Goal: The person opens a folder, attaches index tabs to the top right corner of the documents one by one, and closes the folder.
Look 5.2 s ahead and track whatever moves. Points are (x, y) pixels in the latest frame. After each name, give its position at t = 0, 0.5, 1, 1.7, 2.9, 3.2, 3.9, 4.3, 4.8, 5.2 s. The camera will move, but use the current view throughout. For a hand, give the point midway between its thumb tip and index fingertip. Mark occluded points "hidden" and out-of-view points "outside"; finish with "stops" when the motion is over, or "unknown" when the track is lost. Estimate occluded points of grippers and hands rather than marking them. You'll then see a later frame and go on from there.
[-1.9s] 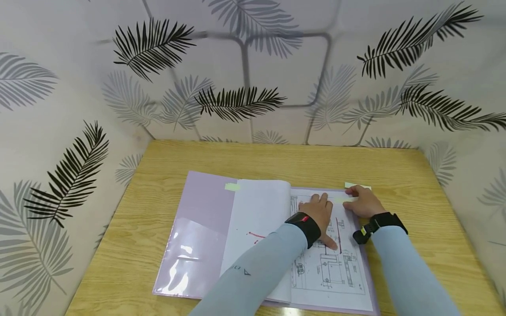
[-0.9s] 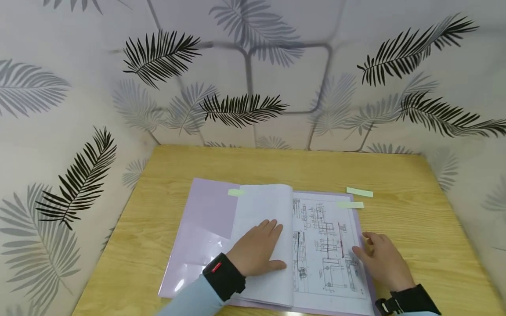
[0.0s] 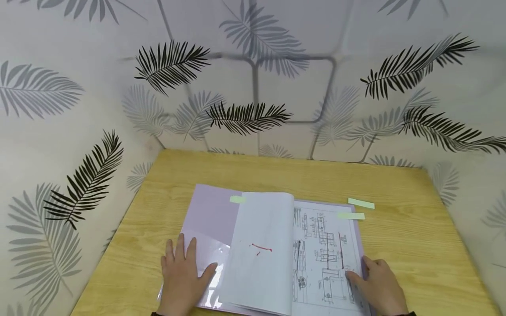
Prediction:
white sheet with technical drawing: (327, 259) (327, 259) (327, 260) (329, 261) hidden hidden (303, 254) (276, 248) (267, 251) (264, 251)
left hand: (211, 245) (201, 242) stops

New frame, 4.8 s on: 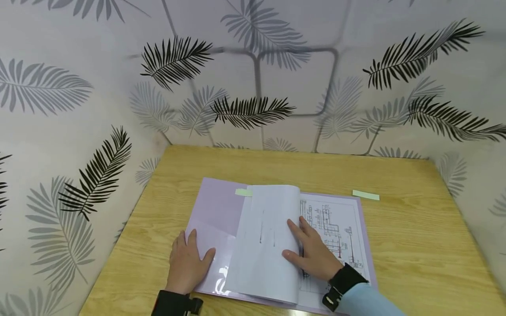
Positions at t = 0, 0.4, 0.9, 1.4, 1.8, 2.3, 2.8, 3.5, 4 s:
right hand: (284, 229) (279, 228) (276, 228) (276, 229) (276, 228) (277, 229) (280, 225) (363, 190) (362, 192)

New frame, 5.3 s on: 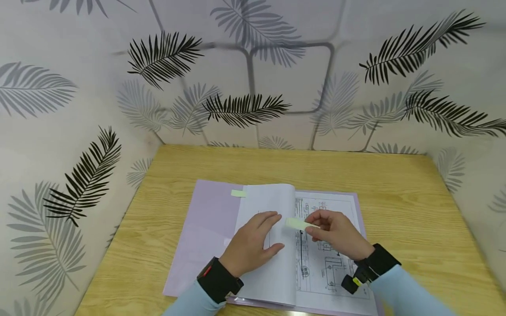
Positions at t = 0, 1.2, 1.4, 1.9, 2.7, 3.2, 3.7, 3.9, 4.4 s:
pad of light green index tabs: (301, 226) (285, 239) (285, 239) (287, 236) (287, 233) (284, 234) (283, 234) (285, 235) (330, 199)
light green index tab: hidden hidden hidden (277, 227) (277, 227) (272, 228) (270, 227) (268, 226) (265, 229)
left hand: (281, 225) (285, 234) (286, 234) (279, 229) (278, 227) (276, 223) (275, 222) (274, 223) (270, 226)
right hand: (302, 221) (292, 229) (291, 230) (291, 227) (280, 230) (281, 230) (282, 230) (283, 230) (328, 197)

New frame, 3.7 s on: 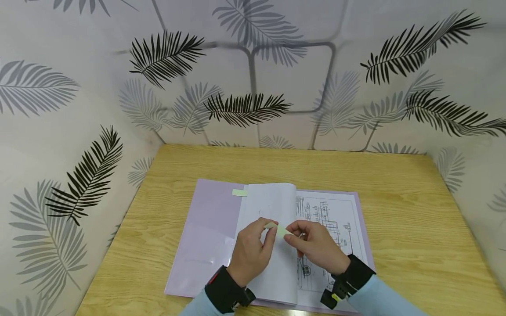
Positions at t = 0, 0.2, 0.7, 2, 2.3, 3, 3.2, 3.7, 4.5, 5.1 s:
pad of light green index tabs: (285, 233) (287, 234) (331, 197) (359, 188) stops
light green index tab: (271, 226) (270, 225) (267, 228) (268, 230) (268, 231) (287, 233) (288, 234) (292, 244) (297, 244) (352, 202)
left hand: (276, 221) (276, 222) (272, 225) (272, 228) (274, 228) (285, 233) (284, 233) (286, 239) (292, 238) (298, 241)
right hand: (283, 229) (285, 229) (329, 197) (362, 182) unknown

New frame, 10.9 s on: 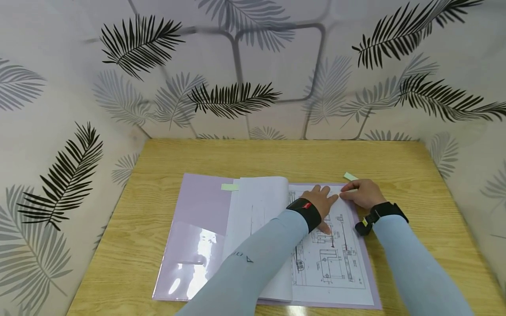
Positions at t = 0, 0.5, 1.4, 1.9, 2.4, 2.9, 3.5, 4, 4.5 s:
right hand: (336, 191) (337, 190) (333, 195) (332, 195) (339, 194) (340, 199) (333, 198) (340, 200) (346, 204)

